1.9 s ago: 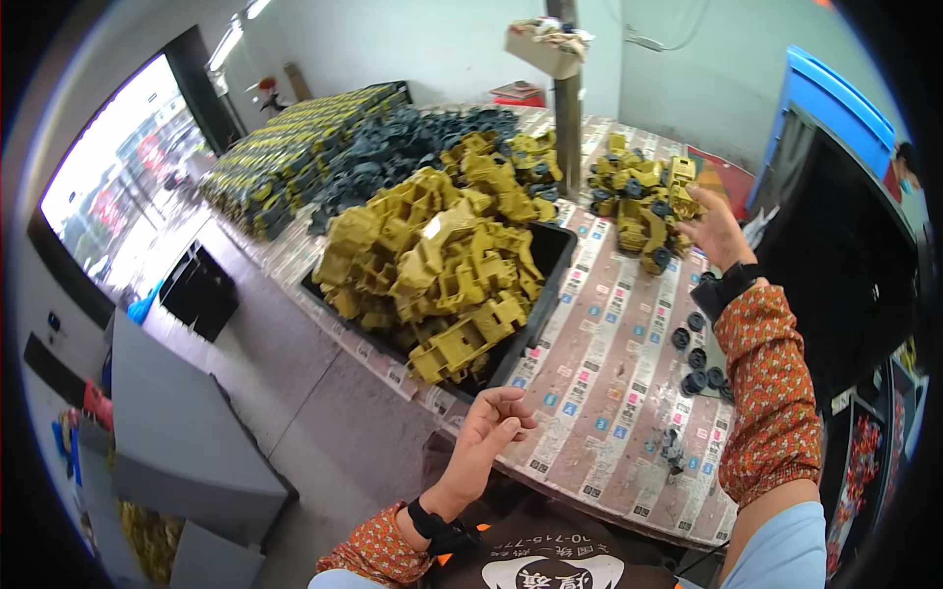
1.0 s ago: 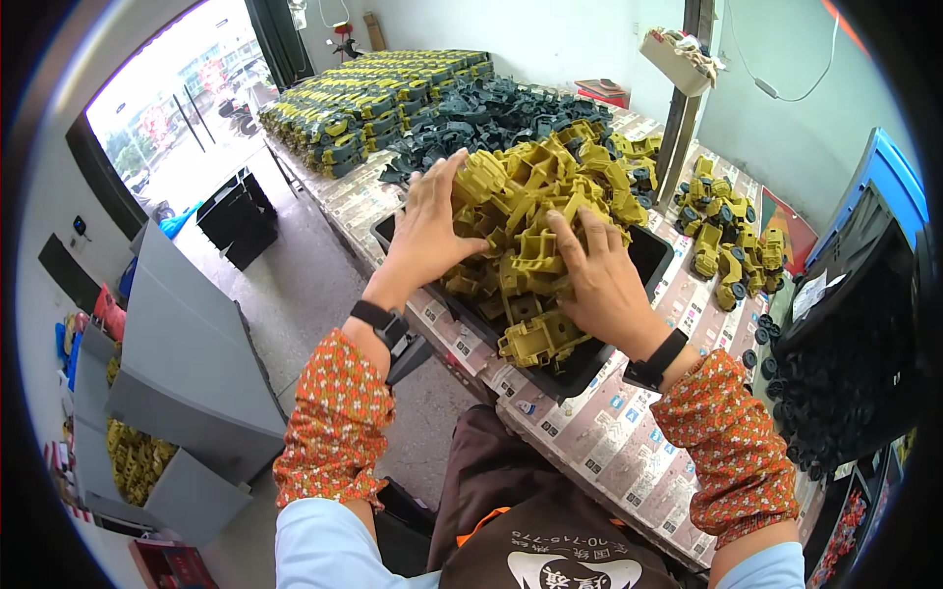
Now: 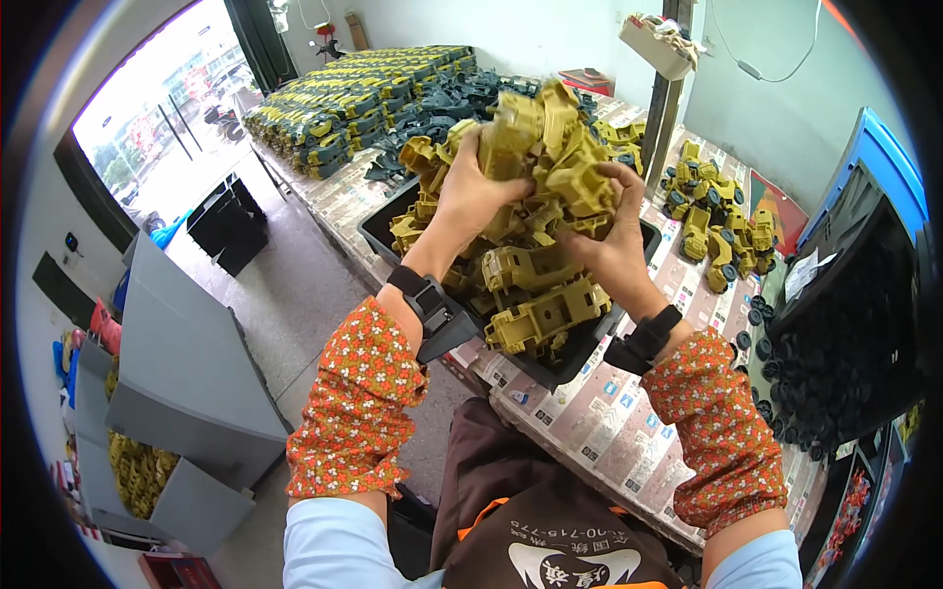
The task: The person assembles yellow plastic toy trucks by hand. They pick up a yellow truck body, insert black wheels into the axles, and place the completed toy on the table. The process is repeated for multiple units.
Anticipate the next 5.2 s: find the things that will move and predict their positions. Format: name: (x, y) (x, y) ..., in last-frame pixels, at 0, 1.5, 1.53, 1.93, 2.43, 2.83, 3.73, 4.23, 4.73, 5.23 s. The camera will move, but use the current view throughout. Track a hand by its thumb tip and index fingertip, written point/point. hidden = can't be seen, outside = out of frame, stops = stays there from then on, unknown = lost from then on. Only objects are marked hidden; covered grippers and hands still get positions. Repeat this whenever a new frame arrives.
yellow toy truck body: (508, 135) (641, 383) (639, 392) (640, 434) (644, 453) (642, 463) (645, 472) (657, 480) (662, 424) (662, 419)
yellow toy truck body: (567, 155) (695, 355) stops
yellow toy truck body: (556, 118) (679, 318) stops
yellow toy truck body: (585, 191) (713, 393) stops
black toy wheel: hidden (749, 393) (748, 392) (735, 415) (688, 442) (683, 446) (678, 453) (684, 418) (689, 377) (684, 371)
black toy wheel: hidden hidden hidden (769, 412) (769, 412) (769, 412) (769, 412) (769, 412) (765, 414) (686, 449)
left hand: (535, 184)/(501, 129) (648, 380)/(664, 361) (649, 387)/(662, 365) (645, 439)/(656, 411) (665, 467)/(643, 410) (659, 447)/(646, 417) (659, 475)/(660, 421) (660, 488)/(675, 428) (671, 409)/(671, 411) (679, 417)/(668, 395)
right hand: (568, 229)/(604, 166) (753, 399)/(759, 386) (750, 400)/(756, 384) (729, 432)/(739, 408) (685, 461)/(698, 425) (680, 463)/(692, 429) (670, 472)/(686, 437) (680, 496)/(694, 441) (764, 414)/(773, 404) (677, 462)/(682, 439)

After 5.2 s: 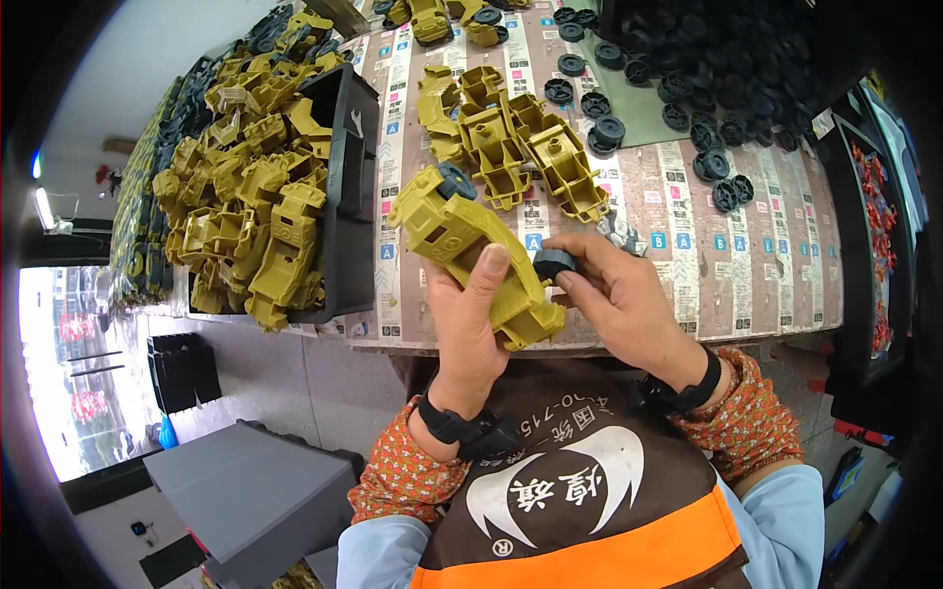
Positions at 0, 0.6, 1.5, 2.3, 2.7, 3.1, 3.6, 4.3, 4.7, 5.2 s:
yellow toy truck body: (477, 258) (481, 259) (582, 255) (560, 284) (580, 299) (582, 305) (593, 314) (556, 286) (524, 259) (510, 255)
black toy wheel: (457, 181) (475, 192) hidden hidden hidden hidden hidden hidden hidden hidden
black toy wheel: (554, 264) (540, 282) hidden (522, 237) (547, 253) (553, 267) hidden hidden hidden hidden
black toy wheel: (741, 188) (741, 188) (741, 188) (746, 190) (616, 236) (610, 253) (591, 245) (565, 233) (513, 188) (504, 196)
black toy wheel: (725, 196) (725, 196) (725, 196) (725, 196) (725, 196) (725, 196) (725, 196) (725, 195) (599, 279) (578, 293)
left hand: (490, 243)/(472, 219) (514, 259)/(461, 222) (514, 297)/(544, 226) (560, 262)/(550, 224) (589, 284)/(554, 225) (595, 295)/(553, 226) (605, 313)/(569, 238) (567, 272)/(539, 225) (530, 230)/(506, 204) (536, 238)/(443, 190)
right hand: (567, 279)/(553, 246) (573, 326)/(544, 267) (644, 270)/(644, 247) (747, 203)/(753, 186) (627, 249)/(622, 228) (617, 277)/(613, 242) (634, 312)/(620, 265) (727, 191)/(735, 178) (610, 287)/(606, 253) (602, 334)/(583, 278)

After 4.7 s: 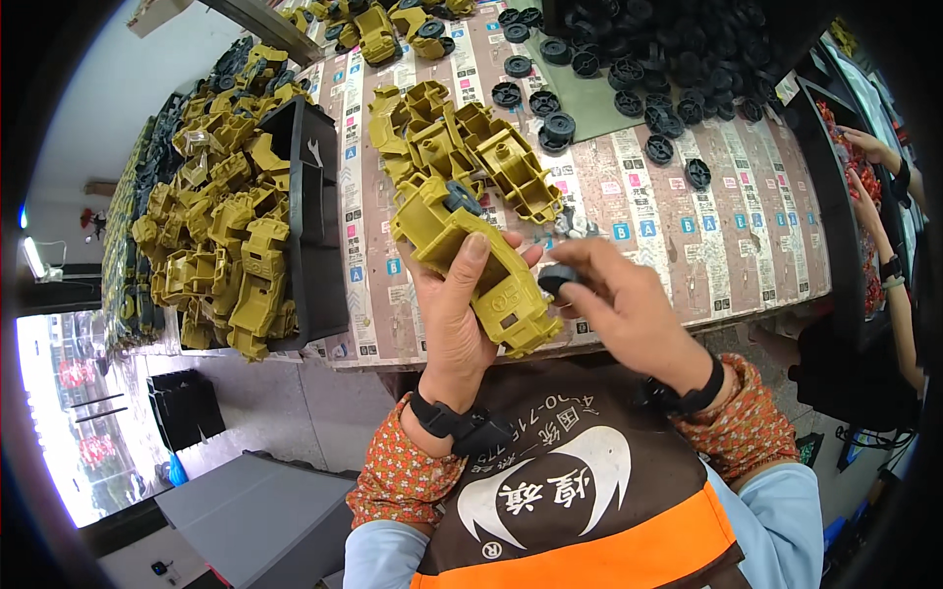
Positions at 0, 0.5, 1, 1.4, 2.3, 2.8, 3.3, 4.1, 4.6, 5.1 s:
yellow toy truck body: (474, 268) (469, 265) (479, 204) outside outside stops
yellow toy truck body: (439, 135) (439, 135) (439, 135) (439, 135) (429, 229) (452, 254) (490, 282) (510, 292) (500, 289) (487, 296)
black toy wheel: (463, 199) (443, 209) hidden hidden hidden hidden hidden hidden hidden hidden
black toy wheel: (557, 278) (533, 295) hidden hidden hidden hidden hidden hidden hidden hidden
black toy wheel: (558, 128) (558, 128) (558, 128) (558, 128) (558, 128) (572, 122) (515, 218) hidden hidden hidden
left hand: (480, 238)/(459, 215) (486, 246)/(395, 210) (469, 239)/(370, 192) (400, 259)/(378, 223) (384, 219)/(424, 188) (435, 238)/(447, 203) (502, 268)/(466, 227) (526, 284)/(483, 236) (512, 279)/(471, 238) (496, 287)/(462, 249)
right hand: (573, 284)/(565, 251) (570, 333)/(542, 279) (496, 291)/(500, 225) outside (501, 298)/(466, 295) (576, 137)/(559, 105) (530, 238)/(506, 189) (564, 304)/(520, 215) (537, 285)/(493, 214) (485, 32)/(501, 10)

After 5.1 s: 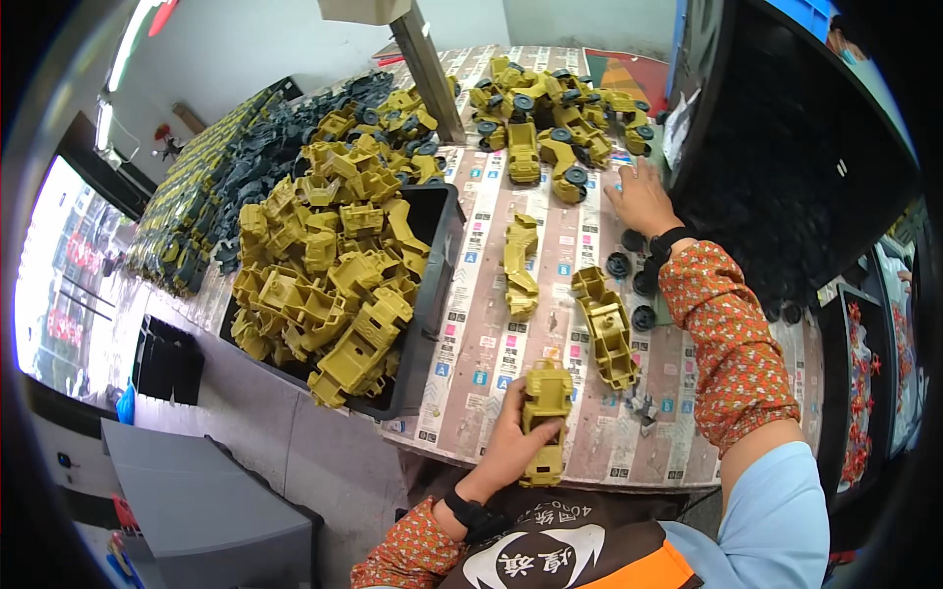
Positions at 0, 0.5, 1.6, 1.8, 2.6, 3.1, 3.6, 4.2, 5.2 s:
yellow toy truck body: (544, 424) (543, 426) (552, 429) (552, 427) (541, 420) (552, 437) (545, 416) (550, 416) (564, 423)
yellow toy truck with wheels: (563, 163) (563, 163) (555, 169) (534, 144) (516, 147) stops
yellow toy truck with wheels: (523, 152) (523, 152) (523, 152) (507, 136) hidden hidden hidden hidden hidden
black toy wheel: hidden hidden hidden hidden hidden (583, 401) (552, 368) (568, 383) hidden
black toy wheel: hidden hidden hidden hidden (677, 371) (678, 376) (594, 435) hidden (515, 389)
left hand: (556, 420)/(537, 380) (553, 424)/(539, 380) (561, 437)/(547, 391) (560, 433)/(545, 388) (552, 424)/(535, 380) (554, 418)/(556, 403) (552, 396)/(548, 381) (572, 409)/(532, 376) (563, 417)/(564, 379)
right hand: (610, 189)/(627, 171) (608, 259)/(610, 236) (569, 198)/(571, 176) (540, 162)/(546, 140) (694, 356)/(681, 340) (680, 381)/(685, 361) (599, 448)/(601, 423) (599, 484)/(590, 434) (644, 419)/(639, 417)

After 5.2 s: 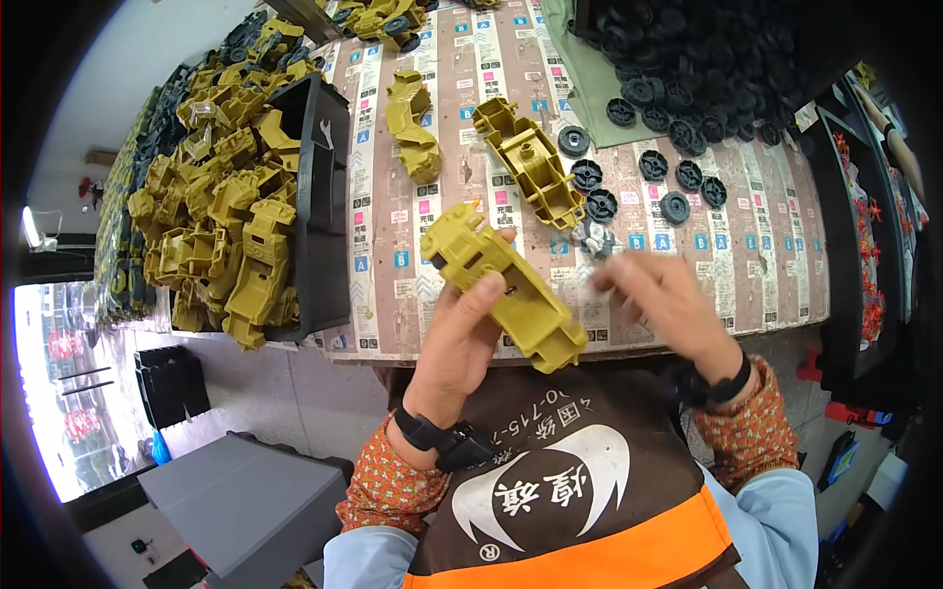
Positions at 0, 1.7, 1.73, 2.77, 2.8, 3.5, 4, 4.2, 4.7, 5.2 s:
yellow toy truck body: (502, 287) (518, 313) (511, 308) (466, 281) (464, 282) (434, 163) outside outside hidden hidden
yellow toy truck body: (413, 127) (413, 127) (413, 127) (413, 127) (413, 127) (413, 127) (413, 127) (413, 127) (452, 269) (504, 307)
black toy wheel: (438, 261) (471, 255) (461, 251) (396, 258) (396, 260) hidden hidden hidden hidden hidden
black toy wheel: (600, 205) (531, 243) (522, 234) (446, 205) (446, 205) (391, 146) hidden hidden hidden hidden
black toy wheel: (586, 175) (586, 175) (586, 174) (543, 297) (542, 298) (493, 214) hidden hidden hidden hidden
left hand: (496, 279)/(495, 234) (540, 286)/(485, 226) (530, 280)/(471, 221) (487, 255)/(400, 215) (489, 255)/(397, 215) (392, 237)/(350, 197) (378, 287)/(367, 253) (386, 273)/(372, 242) (404, 241)/(411, 202) (440, 266)/(482, 213)
right hand: (610, 264)/(606, 264) (607, 192)/(602, 175) (610, 177)/(609, 161) (570, 323)/(554, 289) (570, 327)/(554, 292) (520, 192)/(501, 181) outside (396, 125)/(399, 67) (501, 336)/(420, 261) (584, 156)/(570, 127)

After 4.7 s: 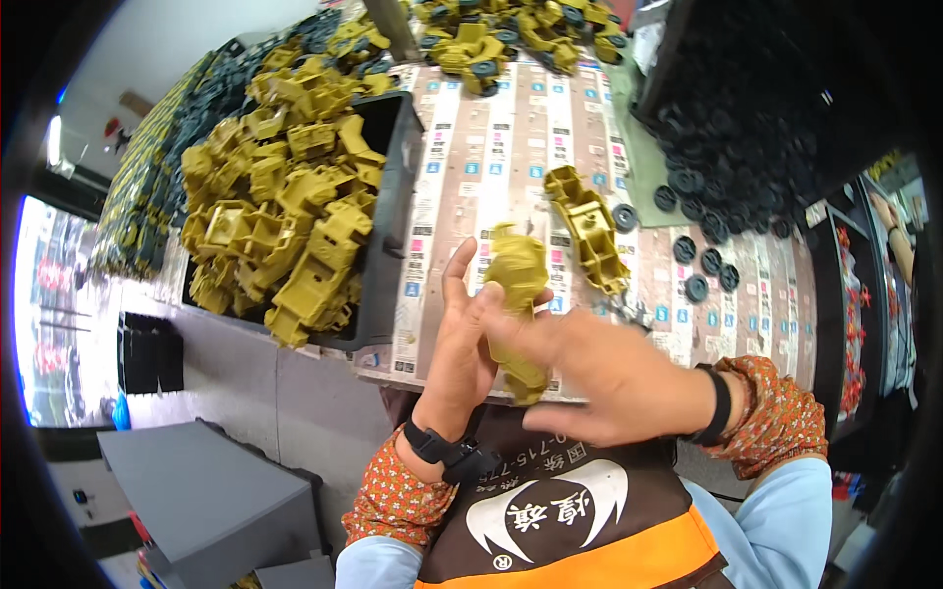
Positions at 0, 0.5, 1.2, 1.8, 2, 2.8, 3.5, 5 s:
yellow toy truck body: (519, 312) (554, 353) (562, 356) (547, 364) (554, 367) (581, 375) (535, 329) (581, 319)
black toy wheel: (625, 218) (625, 218) (603, 322) (590, 319) (594, 326) (617, 343) (548, 268) hidden
black toy wheel: (695, 287) (695, 287) (695, 287) (695, 287) (695, 287) (695, 287) (603, 365) (541, 294)
left hand: (483, 278)/(481, 243) (518, 308)/(548, 268) (558, 325)/(555, 289) (559, 337)/(544, 308) (576, 353)/(551, 310) (607, 362)/(582, 315) (548, 305)/(534, 284) (580, 332)/(565, 272)
right hand: (554, 377)/(511, 301) (627, 230)/(620, 203) (596, 345)/(598, 292) (587, 340)/(584, 295) (595, 348)/(592, 298) (660, 332)/(660, 292) (611, 383)/(599, 343) (628, 382)/(617, 360)

